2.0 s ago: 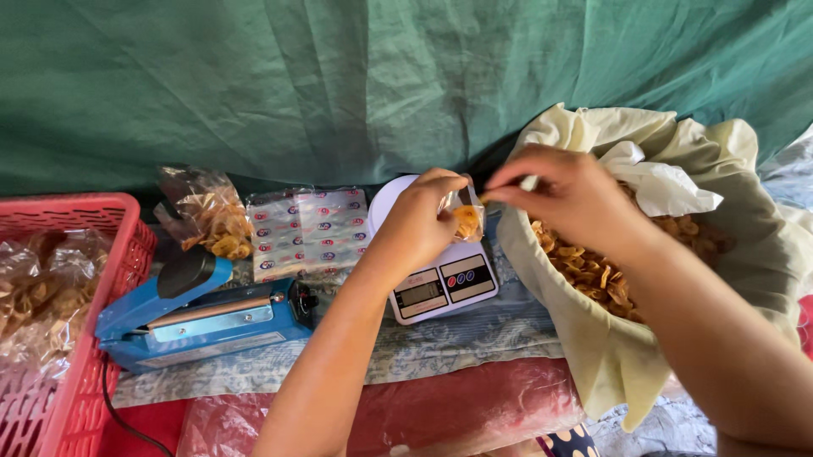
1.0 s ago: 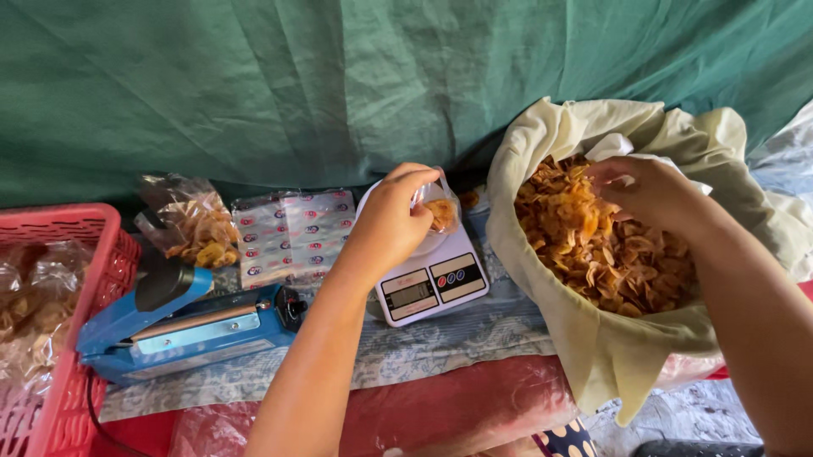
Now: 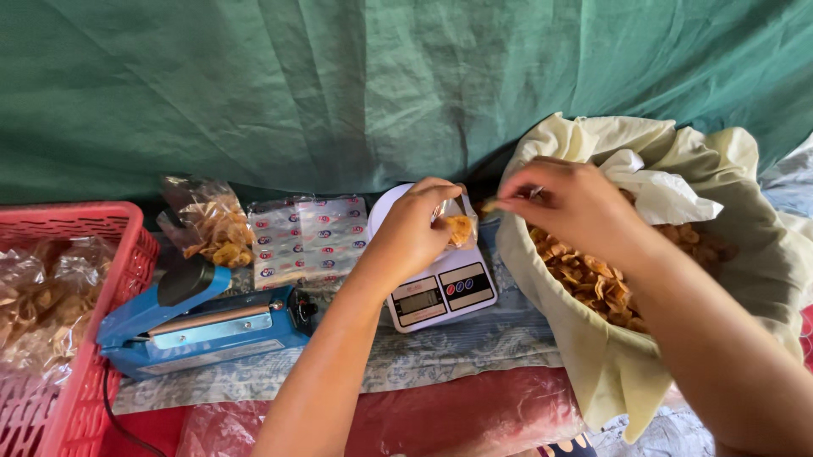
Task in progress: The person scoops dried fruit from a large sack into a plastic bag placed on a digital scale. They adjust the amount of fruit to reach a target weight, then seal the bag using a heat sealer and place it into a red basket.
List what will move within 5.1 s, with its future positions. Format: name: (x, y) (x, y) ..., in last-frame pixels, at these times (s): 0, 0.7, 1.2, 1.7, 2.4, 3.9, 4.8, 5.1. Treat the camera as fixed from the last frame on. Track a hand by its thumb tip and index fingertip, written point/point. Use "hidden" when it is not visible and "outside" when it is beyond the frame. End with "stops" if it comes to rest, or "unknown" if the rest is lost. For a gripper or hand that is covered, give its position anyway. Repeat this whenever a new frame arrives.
small clear plastic bag of dried fruit: (457, 222) (445, 216) (454, 223) (443, 218) (437, 214) (443, 219) (435, 225) (434, 217)
dried fruit slice: (490, 206) (482, 240) stops
left hand: (444, 228)/(460, 192) (426, 215)/(445, 181) (437, 220)/(457, 184) (426, 214)/(445, 179) (422, 212)/(438, 181) (429, 217)/(445, 185) (424, 225)/(443, 196) (399, 213)/(425, 201)
right hand: (505, 208)/(507, 196) (595, 273)/(598, 255) (477, 210)/(464, 198) (482, 195)/(478, 179) (593, 203)/(590, 197) (565, 246)/(567, 227) (465, 217)/(434, 208) (478, 214)/(476, 211)

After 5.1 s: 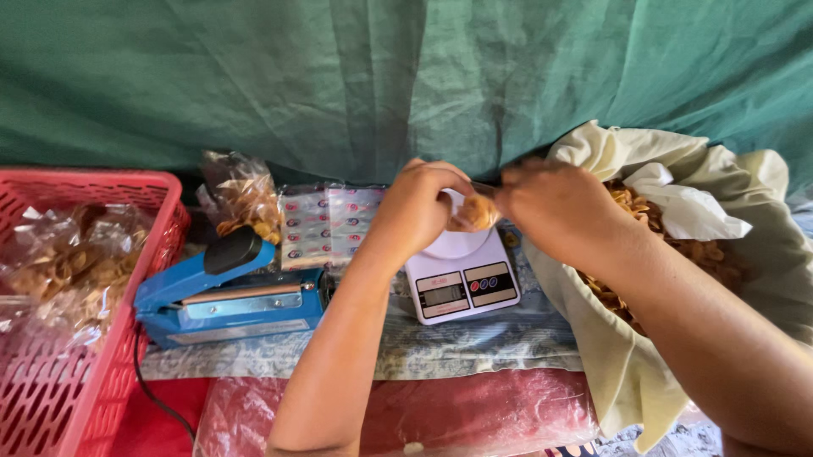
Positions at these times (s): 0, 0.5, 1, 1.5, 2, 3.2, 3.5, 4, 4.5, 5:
small clear plastic bag of dried fruit: (474, 209) (454, 201) (474, 241) (461, 215) (480, 221) (476, 216) (479, 217) (482, 221) (476, 212) (479, 215)
left hand: (438, 203)/(465, 193) (437, 199)/(451, 190) (452, 254)/(470, 248) (444, 240)/(461, 220) (465, 207)/(474, 193) (463, 207)/(481, 181) (466, 206)/(482, 181) (472, 213)/(488, 185) (460, 206)/(477, 178) (463, 207)/(481, 178)
right hand: (519, 209)/(516, 206) (503, 213)/(485, 203) (519, 258)/(486, 255) (583, 220)/(571, 208) (597, 248)/(600, 236) (644, 236)/(636, 220) (640, 233)/(636, 218) (515, 191)/(500, 173) (628, 222)/(630, 203) (632, 223)/(632, 213)

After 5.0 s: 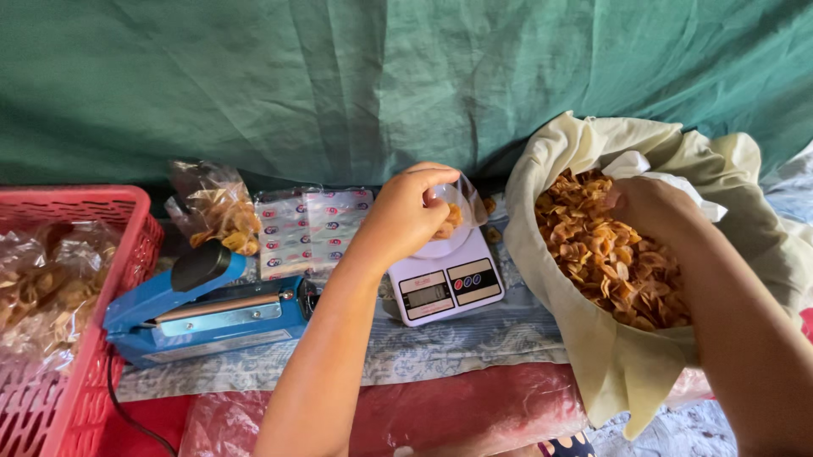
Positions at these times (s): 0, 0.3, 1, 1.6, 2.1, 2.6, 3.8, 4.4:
small clear plastic bag of dried fruit: (456, 212) (454, 211) (455, 212) (438, 205) (441, 209) (438, 207) (459, 221) (447, 205)
left hand: (440, 204)/(457, 174) (440, 205)/(456, 175) (436, 207)/(452, 182) (424, 226)/(446, 221) (416, 244)/(433, 242) (419, 247)/(428, 228) (439, 204)/(450, 187) (429, 192)/(440, 174)
right hand: (612, 211)/(611, 201) (627, 197)/(629, 193) (508, 188)/(506, 177) (501, 196)/(502, 185) (512, 213)/(506, 202) (538, 216)/(517, 203) (493, 208)/(478, 189) (569, 226)/(564, 210)

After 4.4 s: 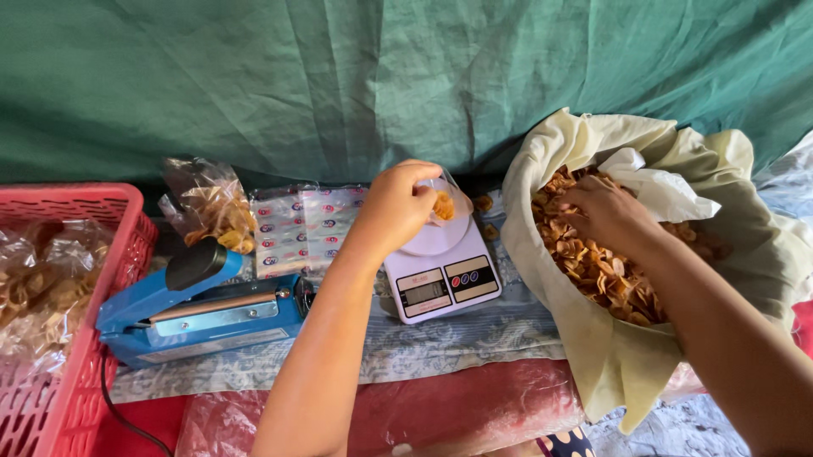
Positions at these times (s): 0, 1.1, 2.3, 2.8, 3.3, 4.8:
left hand: (426, 191)/(437, 172) (433, 198)/(444, 178) (418, 249)/(435, 237) (411, 255)/(419, 232) (418, 225)/(426, 219) (427, 216)/(424, 225)
right hand: (567, 223)/(562, 208) (603, 270)/(608, 259) (515, 212)/(513, 201) (482, 265)/(456, 243) (594, 222)/(582, 216) (494, 208)/(489, 199)

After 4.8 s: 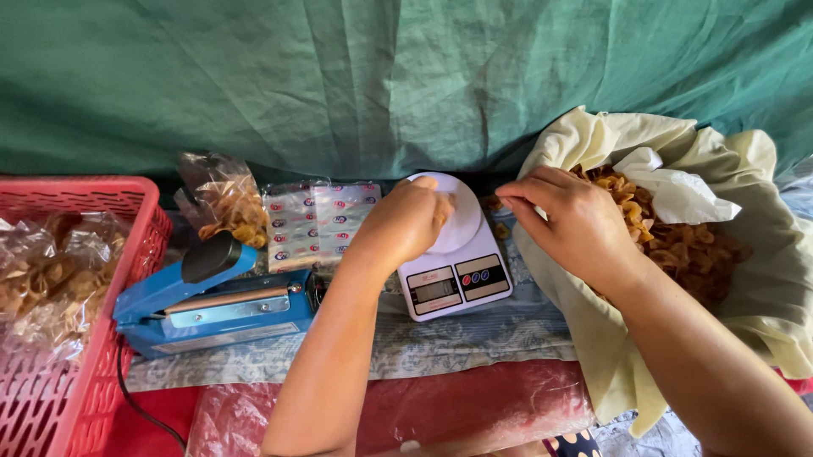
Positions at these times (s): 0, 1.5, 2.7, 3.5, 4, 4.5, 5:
small clear plastic bag of dried fruit: (447, 206) (438, 244) (431, 178) (418, 139) (423, 133) (422, 146) (409, 148)
left hand: (439, 210)/(435, 219) (423, 230)/(413, 225) (399, 155)/(373, 88) (374, 122)/(397, 105) (376, 126)/(390, 105) (387, 130)/(394, 111) (364, 128)/(384, 116)
right hand: (508, 204)/(503, 194) (478, 224)/(489, 224) (465, 151)/(475, 106) (478, 125)/(471, 128) (477, 125)/(473, 128) (468, 133)/(462, 127) (473, 129)/(472, 123)

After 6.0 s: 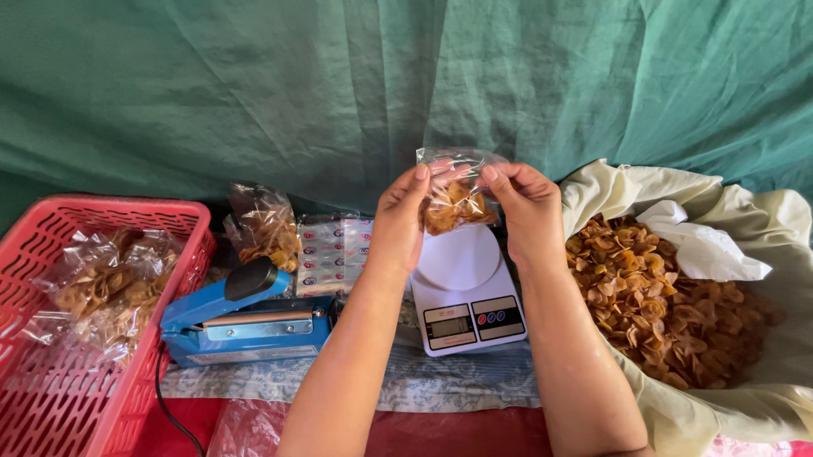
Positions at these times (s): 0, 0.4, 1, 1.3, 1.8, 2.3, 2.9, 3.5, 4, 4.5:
small clear plastic bag of dried fruit: (456, 196) (452, 200) (439, 204) (428, 193) (439, 200) (450, 209) (460, 211) (456, 213) (467, 220) (469, 221)
left hand: (423, 166)/(450, 163) (422, 167)/(439, 164) (410, 160)/(428, 156) (391, 155)/(411, 149) (414, 161)/(429, 154) (433, 179)/(440, 176) (392, 153)/(402, 139) (439, 194)/(439, 179) (447, 235)/(431, 226) (439, 222)/(419, 221)
right hand: (489, 170)/(485, 170) (487, 173)/(480, 174) (472, 180)/(466, 176) (454, 193)/(449, 185) (467, 182)/(460, 175) (471, 183)/(465, 179) (477, 183)/(471, 178) (477, 187)/(468, 179) (481, 183)/(467, 185) (483, 183)/(471, 184)

